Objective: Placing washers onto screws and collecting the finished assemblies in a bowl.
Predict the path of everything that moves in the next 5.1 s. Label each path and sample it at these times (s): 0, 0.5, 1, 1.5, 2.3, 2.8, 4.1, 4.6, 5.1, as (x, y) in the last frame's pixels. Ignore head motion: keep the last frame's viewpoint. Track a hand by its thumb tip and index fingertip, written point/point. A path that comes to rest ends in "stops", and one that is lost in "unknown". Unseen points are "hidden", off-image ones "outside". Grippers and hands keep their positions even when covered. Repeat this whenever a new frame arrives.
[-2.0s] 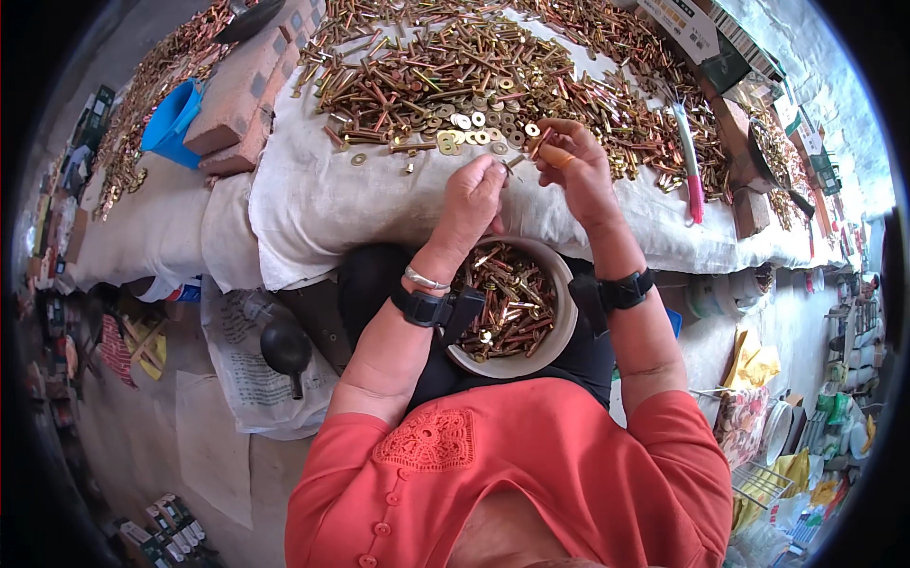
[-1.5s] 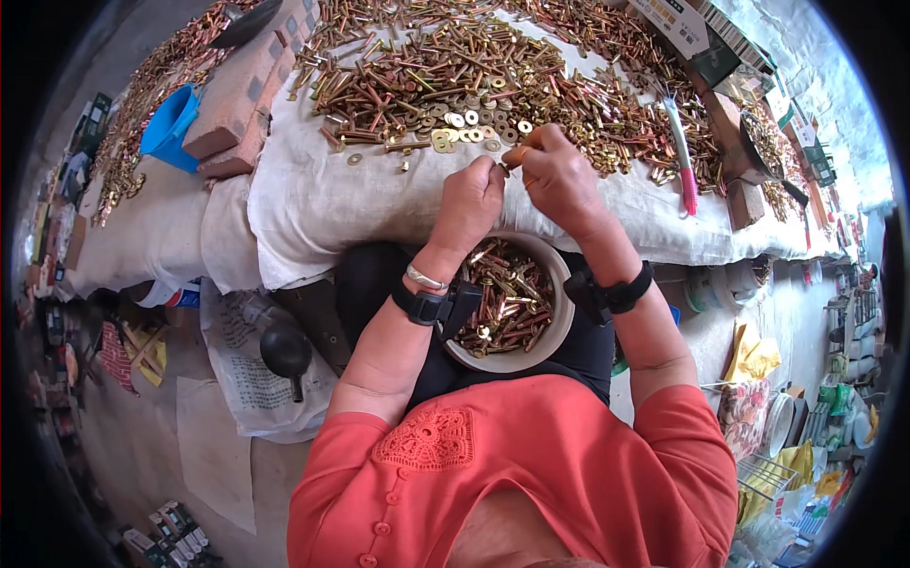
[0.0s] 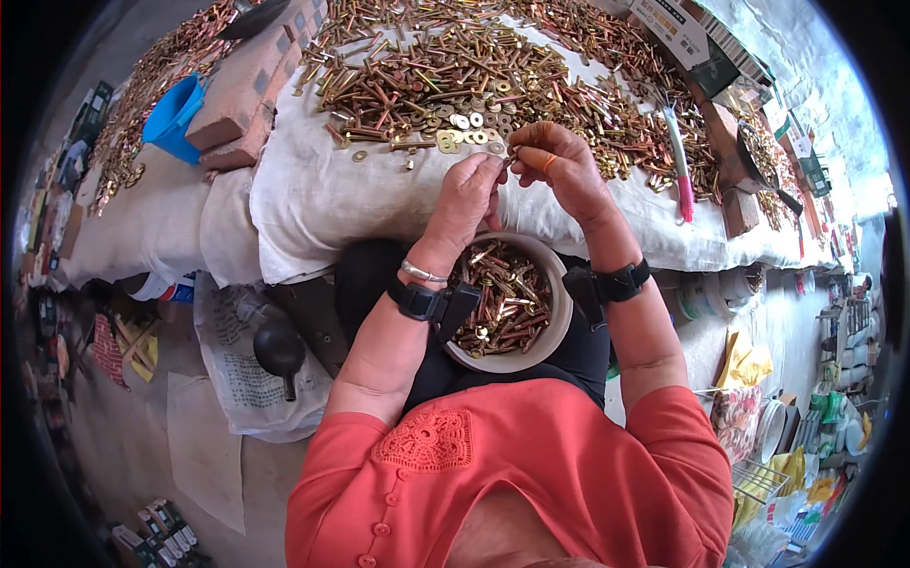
right hand: (523, 150)/(513, 137) (521, 160)/(513, 150) (516, 153)/(512, 151) (521, 159)/(516, 155) (529, 141)/(524, 159) (525, 169)/(520, 160) (522, 159)/(519, 160) (521, 155)/(518, 170) (525, 170)/(520, 162)

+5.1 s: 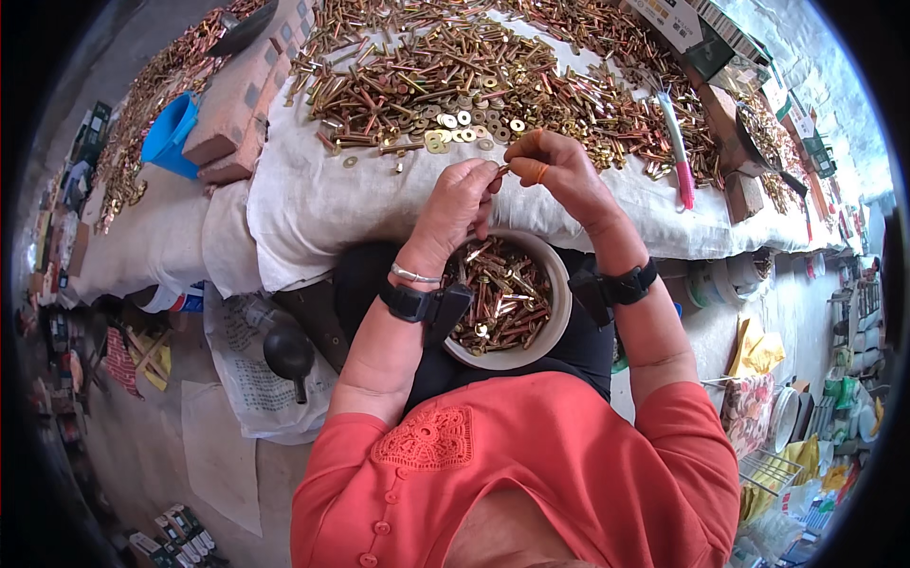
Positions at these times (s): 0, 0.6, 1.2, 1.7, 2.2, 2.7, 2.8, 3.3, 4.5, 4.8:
brass screw with washer and sleeve: (503, 169) (506, 170) (523, 189) (489, 234) (485, 249) (510, 233) (503, 230) (470, 217) (499, 223) (496, 225)
left hand: (495, 164)/(496, 187) (496, 165)/(498, 192) (515, 181)/(514, 208) (480, 229)/(495, 243) (472, 244)/(485, 264) (505, 235)/(517, 254) (486, 227)/(500, 245) (462, 219)/(464, 235) (492, 222)/(497, 244) (491, 223)/(496, 245)
right hand: (514, 165)/(509, 158) (519, 157)/(517, 164) (540, 182)/(528, 180) (501, 231)/(481, 212) (498, 237)/(489, 231) (519, 222)/(490, 195) (499, 243)/(478, 201) (512, 247)/(495, 216) (509, 216)/(505, 222) (507, 215)/(502, 221)

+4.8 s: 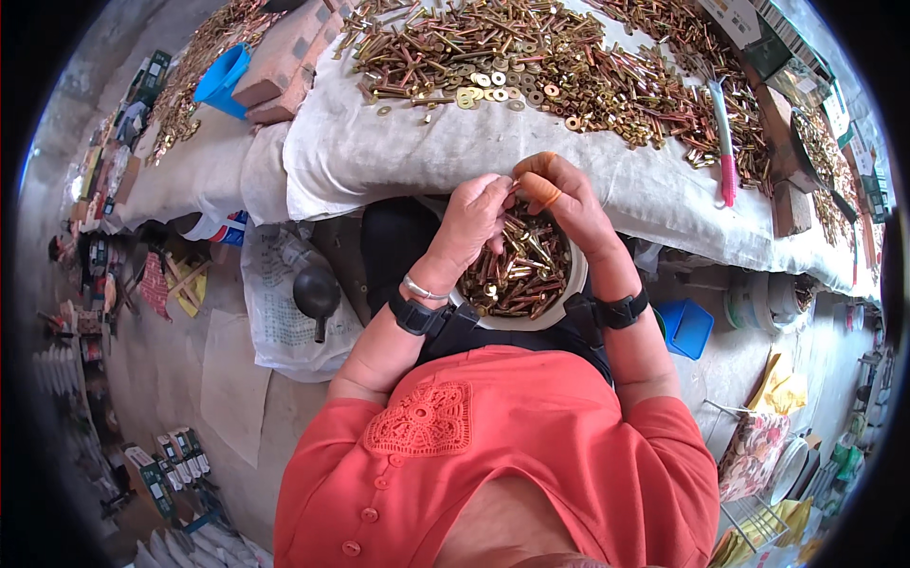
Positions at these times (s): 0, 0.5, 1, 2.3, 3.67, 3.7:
left hand: (508, 179)/(513, 203) (532, 262)/(576, 210) outside outside outside outside
right hand: (527, 174)/(524, 181) (562, 155)/(551, 149) (559, 166)/(549, 159) stops

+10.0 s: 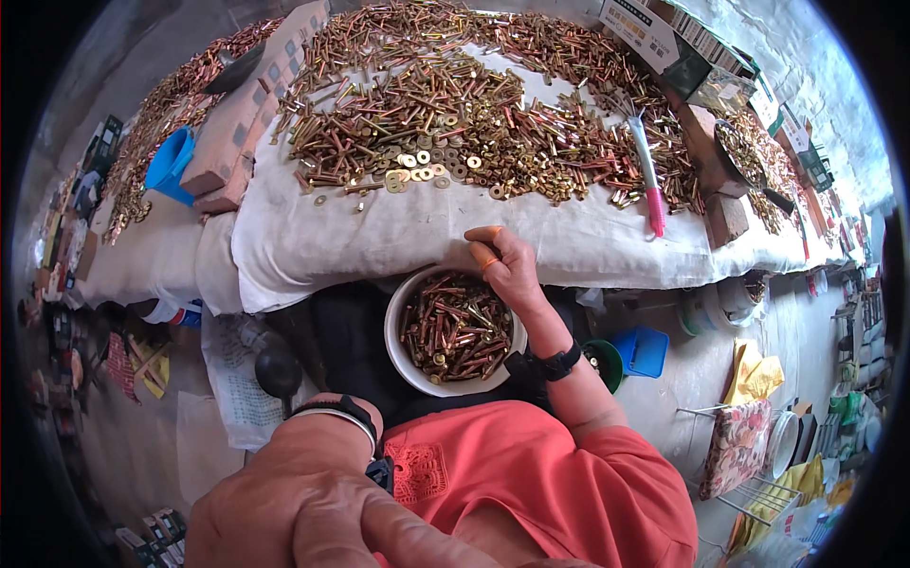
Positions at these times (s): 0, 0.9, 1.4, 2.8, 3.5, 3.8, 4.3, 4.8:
long brass screw: hidden hidden hidden (392, 170) (412, 176) (421, 179) (435, 184) (435, 185)
flat brass washer: hidden hidden hidden hidden hidden (460, 185) (441, 180) (438, 181)
right hand: (477, 248)/(471, 241) (482, 231)/(477, 222) (480, 223)/(478, 213) (477, 221)/(476, 214) (425, 187)/(428, 178) (460, 178)/(460, 178) (450, 177)/(448, 172) (452, 172)/(448, 175)

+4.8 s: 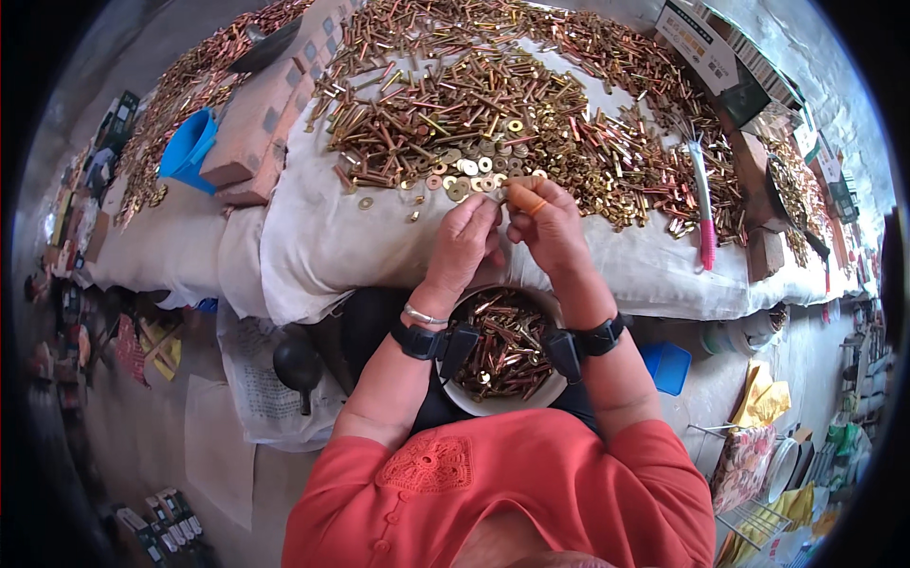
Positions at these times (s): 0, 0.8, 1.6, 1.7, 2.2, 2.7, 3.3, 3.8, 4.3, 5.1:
long brass screw: (495, 199) (476, 187) (495, 209) (498, 204) (496, 205) (492, 210) (449, 191) (330, 244) (362, 216) (434, 161)
flat brass washer: (498, 195) (476, 187) (494, 210) (494, 207) (493, 208) hidden hidden hidden hidden hidden
brass tube sleeve: hidden hidden (527, 178) (519, 179) (504, 197) (480, 192) (450, 187) (332, 239) (364, 211) (436, 156)
left hand: (491, 201)/(498, 218) (478, 190)/(490, 206) (489, 209)/(497, 223) (489, 208)/(496, 221) (491, 207)/(498, 222) (479, 197)/(496, 214) (442, 191)/(454, 210) (326, 236)/(336, 255) (316, 266)/(324, 282) (421, 154)/(438, 177)
right hand: (515, 187)/(509, 188) (612, 162)/(625, 158) (537, 174)/(529, 157) (532, 176)/(523, 157) (525, 185)/(521, 172) (505, 204)/(502, 199) (570, 238)/(573, 229) (566, 232)/(567, 217) (434, 292)/(419, 279) (468, 289)/(460, 270)

